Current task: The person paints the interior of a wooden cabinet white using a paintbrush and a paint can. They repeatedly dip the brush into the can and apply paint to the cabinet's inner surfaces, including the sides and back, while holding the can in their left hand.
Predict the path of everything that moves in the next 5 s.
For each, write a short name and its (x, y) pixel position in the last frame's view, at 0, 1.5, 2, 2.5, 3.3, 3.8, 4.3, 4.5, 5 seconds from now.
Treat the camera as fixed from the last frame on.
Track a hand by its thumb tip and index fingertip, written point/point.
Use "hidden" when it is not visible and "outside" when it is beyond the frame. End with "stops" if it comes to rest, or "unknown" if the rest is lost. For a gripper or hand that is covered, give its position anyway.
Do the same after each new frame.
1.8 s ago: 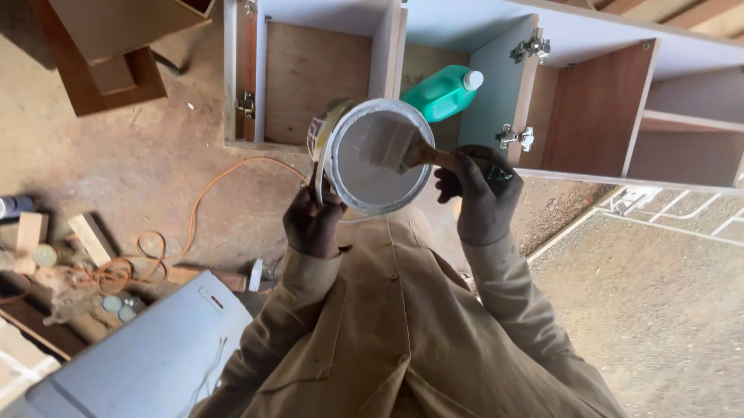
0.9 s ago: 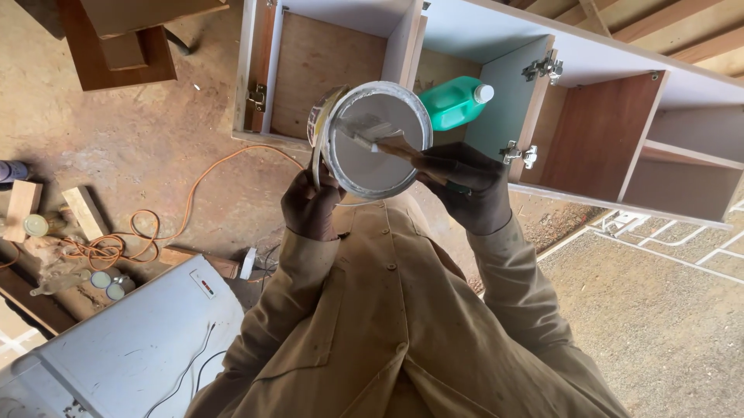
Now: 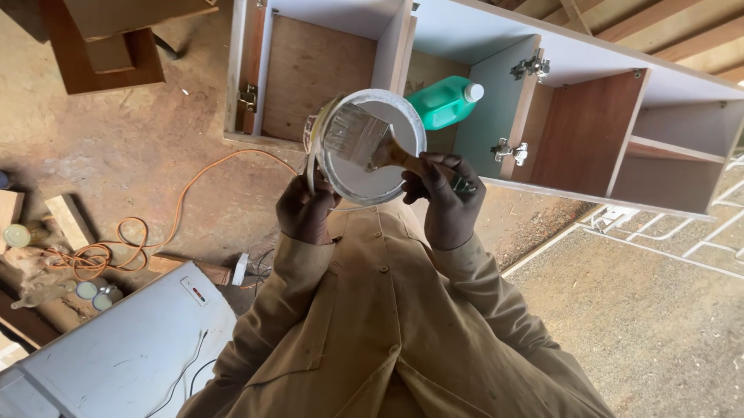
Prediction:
open paint can: (367, 146) (272, 165) (276, 159) (281, 164) (274, 172) (284, 170) (285, 168) (284, 167) (284, 160)
wooden-handled paintbrush: (392, 152) (413, 123) (421, 69) (423, 38) (429, 60) (433, 28) (430, 22) (430, 26) (416, 98)
left hand: (329, 197)/(326, 192) (274, 241)/(260, 240) (277, 235)/(261, 229) (275, 229)/(266, 249) (274, 245)/(260, 247) (284, 246)/(269, 251) (285, 242)/(270, 250) (282, 239)/(267, 251) (282, 234)/(269, 240)
right hand: (424, 161)/(425, 159) (426, 112)/(424, 115) (432, 63)/(427, 68) (440, 23)/(435, 32) (445, 36)/(442, 58) (445, 13)/(441, 19) (444, 7)/(439, 13) (446, 11)/(439, 17) (424, 80)/(425, 92)

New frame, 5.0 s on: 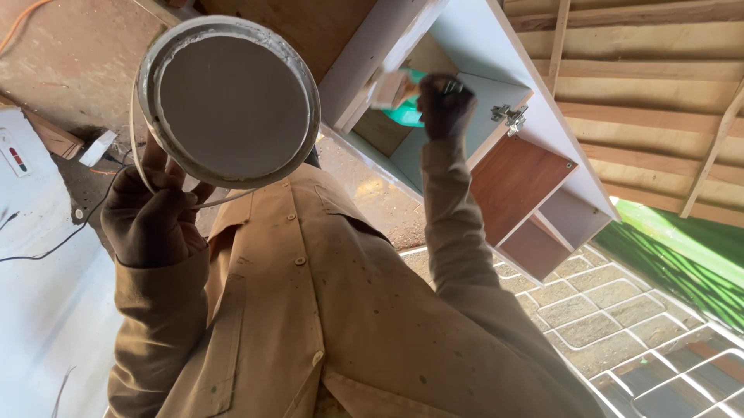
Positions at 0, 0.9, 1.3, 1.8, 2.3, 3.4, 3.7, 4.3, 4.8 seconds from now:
open paint can: (228, 102) (228, 107) (226, 111) (229, 97) (216, 108) (226, 125) (228, 126) (243, 120) (261, 135)
wooden-handled paintbrush: (408, 89) (449, 35) (440, 48) (376, 121) (377, 124) (384, 122) (374, 140) (435, 115) (280, 150)
left hand: (185, 200)/(161, 204) (182, 193)/(163, 212) (188, 211)/(161, 210) (187, 196)/(166, 193) (173, 204)/(151, 194) (183, 220)/(157, 213) (182, 213)/(161, 209) (198, 204)/(181, 191) (224, 201)/(217, 189)
right hand: (426, 76)/(420, 89) (469, 29)/(459, 31) (464, 45)/(448, 62) (391, 127)/(387, 128) (386, 127)/(386, 126) (395, 132)/(398, 126) (384, 144)/(386, 140) (468, 122)/(467, 121) (270, 145)/(270, 136)

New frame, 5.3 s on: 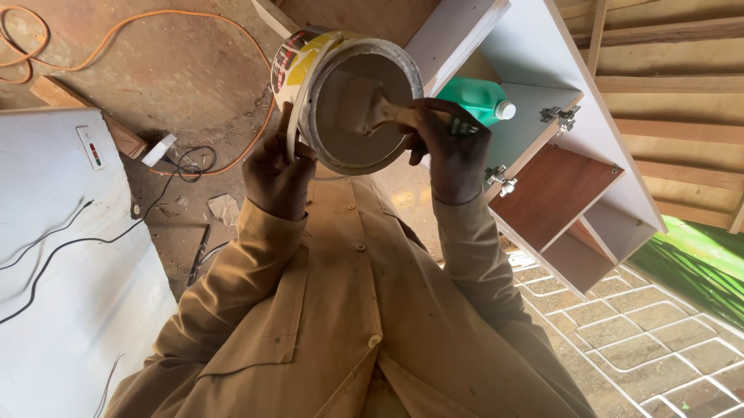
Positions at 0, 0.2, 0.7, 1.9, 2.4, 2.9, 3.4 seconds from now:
open paint can: (351, 102) (355, 104) (363, 107) (375, 82) (364, 61) (364, 65) (360, 65)
wooden-handled paintbrush: (388, 111) (396, 108) (417, 128) (491, 119) (450, 119) (452, 120) (446, 118)
left hand: (311, 158)/(313, 150) (312, 158)/(311, 152) (310, 158)/(310, 152) (324, 145)/(314, 136) (322, 142)/(306, 132) (325, 141)/(309, 133) (315, 140)/(300, 139)
right hand: (415, 110)/(413, 103) (436, 119)/(427, 110) (454, 156)/(447, 139) (523, 137)/(512, 129) (458, 127)/(464, 122) (463, 133)/(465, 125) (458, 125)/(459, 120)

